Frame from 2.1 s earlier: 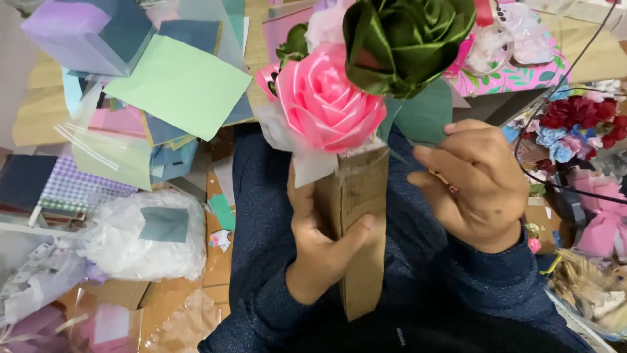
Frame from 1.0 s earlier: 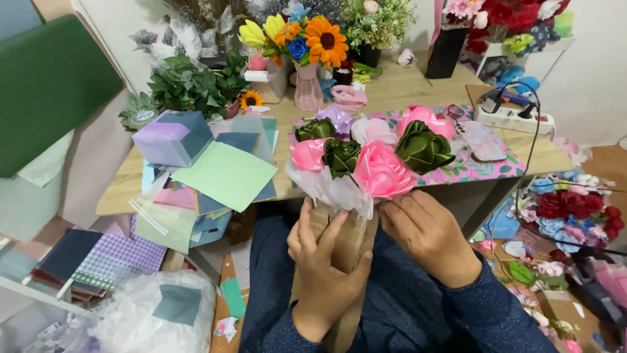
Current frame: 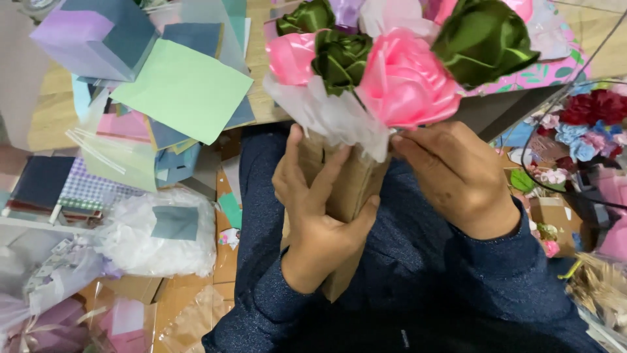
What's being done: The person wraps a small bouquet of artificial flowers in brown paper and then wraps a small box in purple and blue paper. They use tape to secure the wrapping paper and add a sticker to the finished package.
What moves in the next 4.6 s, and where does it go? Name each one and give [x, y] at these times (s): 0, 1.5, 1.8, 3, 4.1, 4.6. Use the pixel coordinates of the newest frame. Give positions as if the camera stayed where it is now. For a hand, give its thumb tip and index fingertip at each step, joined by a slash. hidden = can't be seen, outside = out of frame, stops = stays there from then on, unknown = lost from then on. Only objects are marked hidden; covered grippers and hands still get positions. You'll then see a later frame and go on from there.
satin rose bouquet in cardboard base: [358, 132] [317, 144] [329, 157] [299, 173] [274, 183] [105, 72]
green wrapping sheet with gold border: hidden [423, 104] [436, 119] [417, 136] [436, 145] [562, 121]
left hand: [374, 199]/[350, 150] [305, 203]/[327, 153] [293, 213]/[304, 138] [287, 220]/[244, 151] [258, 221]/[250, 170] [112, 72]/[33, 30]
right hand: [396, 145]/[398, 136] [489, 101]/[491, 123] [501, 114]/[495, 116] [495, 229]/[424, 144] [423, 151]/[446, 114] [524, 155]/[602, 117]

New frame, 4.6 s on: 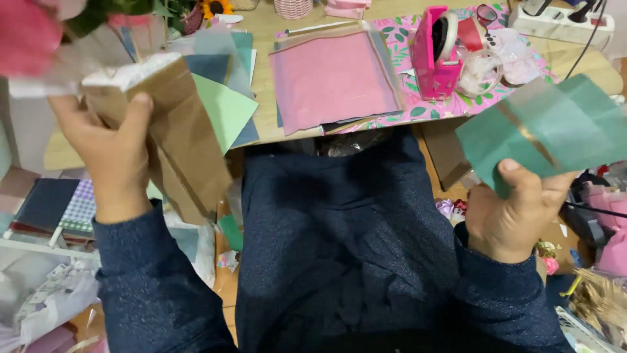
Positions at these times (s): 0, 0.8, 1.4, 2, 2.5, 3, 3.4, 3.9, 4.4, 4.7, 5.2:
satin rose bouquet in cardboard base: [137, 93] [188, 91] stops
green wrapping sheet with gold border: [539, 132] [410, 146] [384, 166] [354, 194] [269, 169] [281, 171] [303, 190] [325, 192] [373, 226] [354, 203] [324, 168]
left hand: [139, 94]/[79, 59] [251, 92]/[220, 78] [377, 183]/[352, 161] [335, 188]/[330, 195] [229, 178]/[219, 188] [235, 182]/[236, 185] [253, 191]/[253, 189] [265, 193]/[265, 192] [352, 186]/[349, 195] [337, 169]/[334, 188] [270, 156]/[275, 172]
right hand: [509, 163]/[574, 129] [438, 169]/[443, 144] [406, 177]/[410, 145] [408, 182]/[407, 182] [538, 68]/[536, 68] [453, 88]/[466, 79] [472, 75]/[486, 75] [379, 141]/[386, 132] [358, 194]/[360, 170] [365, 197]/[368, 197] [443, 128]/[454, 119]

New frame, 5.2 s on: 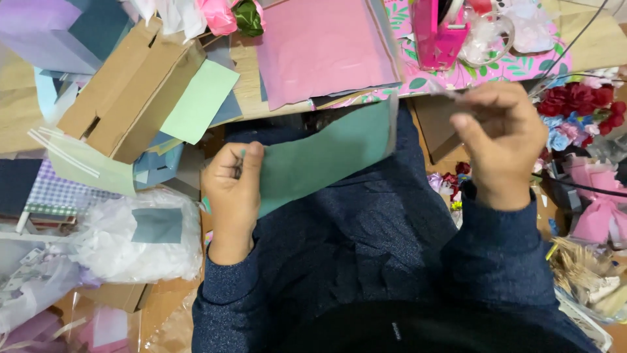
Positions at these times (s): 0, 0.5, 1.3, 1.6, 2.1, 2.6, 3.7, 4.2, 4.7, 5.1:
green wrapping sheet with gold border: [318, 157] [322, 156] [355, 169] [325, 191] [327, 217] [343, 144] [329, 41] [331, 34] outside [325, 31]
left hand: [255, 145]/[262, 162] [284, 177]/[291, 189] [285, 163]/[299, 176] [268, 161]/[282, 170] [268, 173]/[287, 185] [282, 200]/[298, 217] [297, 65]/[305, 58] [295, 67]/[312, 45] [287, 64]/[299, 21] [294, 68]/[300, 54]
right hand: [457, 112]/[469, 100] [487, 60]/[497, 55] [454, 82]/[469, 66] [381, 141]/[383, 112] [354, 214]/[365, 152] [427, 135]/[380, 111] [348, 35]/outside [358, 16]/outside outside [354, 23]/outside

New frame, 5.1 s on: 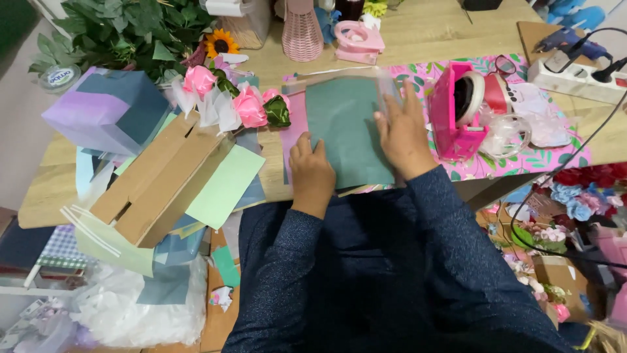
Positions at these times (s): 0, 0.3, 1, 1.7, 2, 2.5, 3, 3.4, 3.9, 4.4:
satin rose bouquet in cardboard base: [180, 155] [180, 155] [186, 150] [175, 133] [203, 148] [350, 243] [324, 216] [375, 147] [495, 43] [399, 32]
left hand: [315, 153]/[321, 140] [315, 150]/[320, 142] [195, 187]/[153, 143] [186, 182]/[129, 136] [222, 223]/[163, 169] [352, 270]/[282, 248] [352, 254]/[281, 256] [400, 242]/[328, 181] [226, 242]/[195, 225] [203, 240]/[186, 228]
right hand: [374, 116]/[381, 97] [339, 152]/[338, 132] [338, 154]/[359, 119] [343, 143]/[349, 126] [345, 156]/[350, 139] [369, 232]/[382, 208] [362, 291]/[367, 218] [362, 242]/[407, 194] [488, 91]/[506, 57] [427, 60]/[428, 63]

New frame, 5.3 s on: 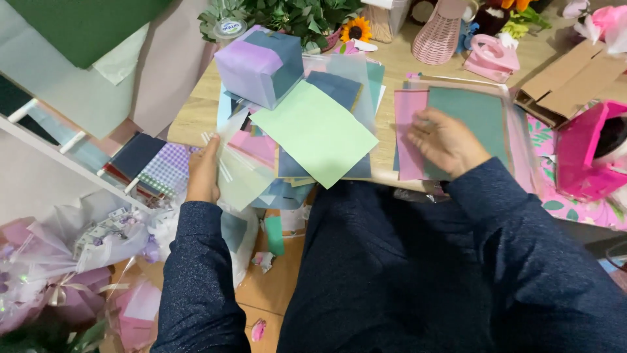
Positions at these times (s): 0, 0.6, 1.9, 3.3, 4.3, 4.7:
stack of assorted wrapping sheets with light green top: [299, 137] [304, 126] [326, 130] [425, 145] [456, 131] [448, 132]
box wrapped in purple and blue paper: [260, 67] [260, 67] [282, 71] [345, 87] [368, 78] [368, 78]
left hand: [224, 131]/[222, 142] [253, 150]/[215, 157] [301, 148]/[252, 146] [381, 175]/[364, 146] [420, 146]/[381, 126] [376, 124]/[337, 92]
right hand: [416, 114]/[421, 109] [326, 105]/[364, 109] [337, 138]/[361, 118] [454, 159]/[465, 129] [441, 153]/[450, 130] [442, 149]/[457, 126]

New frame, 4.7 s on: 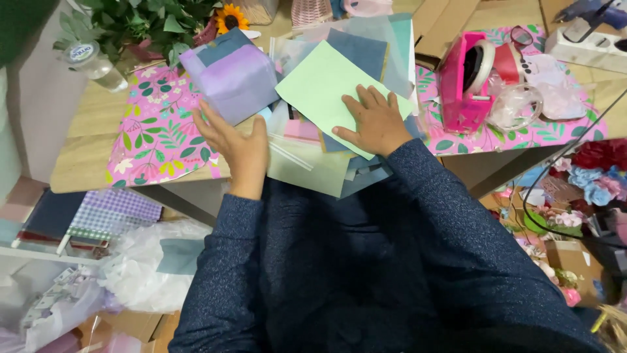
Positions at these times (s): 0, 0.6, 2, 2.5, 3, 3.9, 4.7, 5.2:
box wrapped in purple and blue paper: [229, 76] [216, 71] [449, 299] [463, 328] [432, 327] [420, 307] [406, 289] [424, 322]
left hand: [259, 122]/[201, 101] [259, 73]/[212, 55] [342, 286]/[348, 242] outside/[357, 287] outside [407, 348]/[367, 304] [433, 340]/[362, 294] outside/[374, 303]
right hand: [332, 127]/[345, 99] [343, 144]/[353, 123] outside/[546, 251] outside/[545, 283] outside/[538, 335] outside/[480, 324] outside/[469, 328] outside/[478, 282]

